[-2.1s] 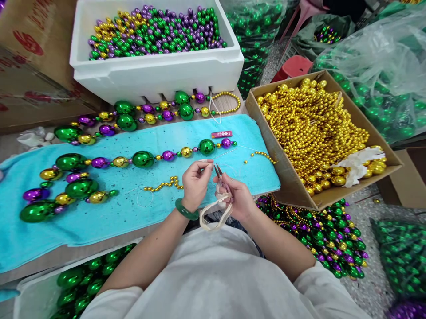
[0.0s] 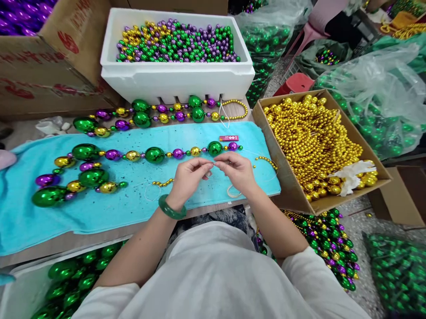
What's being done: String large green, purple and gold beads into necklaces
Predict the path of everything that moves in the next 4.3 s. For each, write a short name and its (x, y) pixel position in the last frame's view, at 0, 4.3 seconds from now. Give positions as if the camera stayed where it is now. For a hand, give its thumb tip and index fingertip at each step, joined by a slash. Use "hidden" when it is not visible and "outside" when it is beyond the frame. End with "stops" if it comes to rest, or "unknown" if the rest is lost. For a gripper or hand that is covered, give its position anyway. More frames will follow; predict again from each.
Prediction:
large green, purple and gold bead necklace: (113, 155) outside

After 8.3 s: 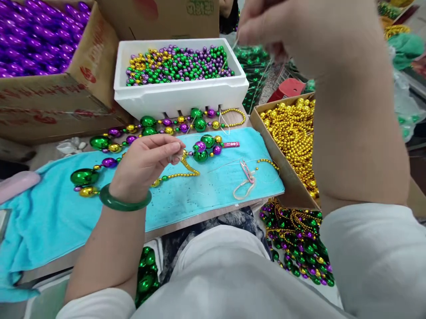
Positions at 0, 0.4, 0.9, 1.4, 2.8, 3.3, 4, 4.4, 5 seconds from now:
small thread snips with cord loop: (247, 174) (247, 174) (247, 174) (248, 169) (209, 169) (206, 167) (240, 165) (251, 172) (251, 172)
large green, purple and gold bead necklace: (110, 163) (113, 162) (135, 157) (130, 158) (136, 157) (134, 156) (133, 156) (138, 156) (126, 159)
left hand: (183, 145)/(183, 145) (176, 142)/(176, 142) (193, 148)/(192, 149) (183, 147)/(182, 149) (190, 150)/(187, 151) (195, 154)/(192, 155) (186, 151)/(184, 152) (192, 155)/(190, 157) (178, 153)/(178, 156)

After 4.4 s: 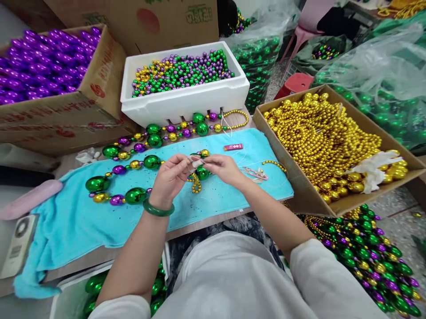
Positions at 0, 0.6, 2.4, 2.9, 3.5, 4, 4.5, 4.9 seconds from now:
large green, purple and gold bead necklace: (136, 165) (127, 167) hidden hidden (129, 158) (143, 155) (150, 152) (151, 151)
left hand: (190, 161)/(189, 163) (175, 160)/(176, 162) unknown
right hand: (207, 164)/(203, 159) (197, 161)/(192, 162) unknown

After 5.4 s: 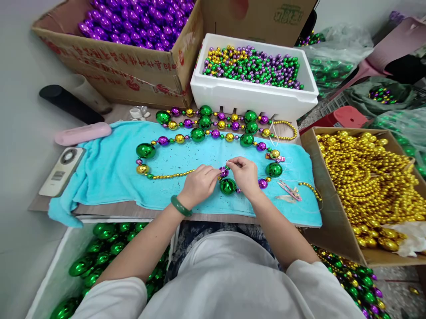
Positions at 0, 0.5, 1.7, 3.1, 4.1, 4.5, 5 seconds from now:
left hand: (218, 175)/(221, 174) (219, 175)/(221, 175) (218, 178)/(221, 180) (215, 179)/(221, 181) (221, 181)/(224, 180) (224, 182)/(224, 183) (219, 171)/(214, 173)
right hand: (227, 162)/(228, 165) (233, 160)/(234, 164) (229, 161)/(230, 167) (225, 181)/(226, 181) (226, 188)/(224, 188) (223, 187)/(224, 186) (218, 181)/(213, 177)

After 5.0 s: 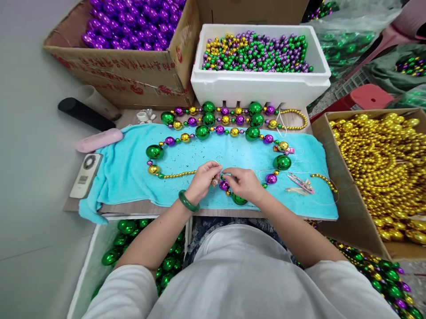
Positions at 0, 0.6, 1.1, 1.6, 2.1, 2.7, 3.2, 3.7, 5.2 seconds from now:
left hand: (225, 167)/(220, 169) (219, 177)/(224, 169) (225, 176)/(228, 176) (224, 175)/(221, 179) (223, 173)/(220, 177) (218, 171)/(219, 178) (219, 172)/(222, 175) (216, 172)/(217, 174) (225, 168)/(220, 173)
right hand: (224, 177)/(220, 173) (227, 178)/(226, 180) (228, 176)/(229, 176) (229, 173)/(226, 173) (218, 191)/(218, 191) (219, 181)/(214, 177) (225, 179)/(226, 179) (238, 172)/(241, 174) (235, 159)/(243, 161)

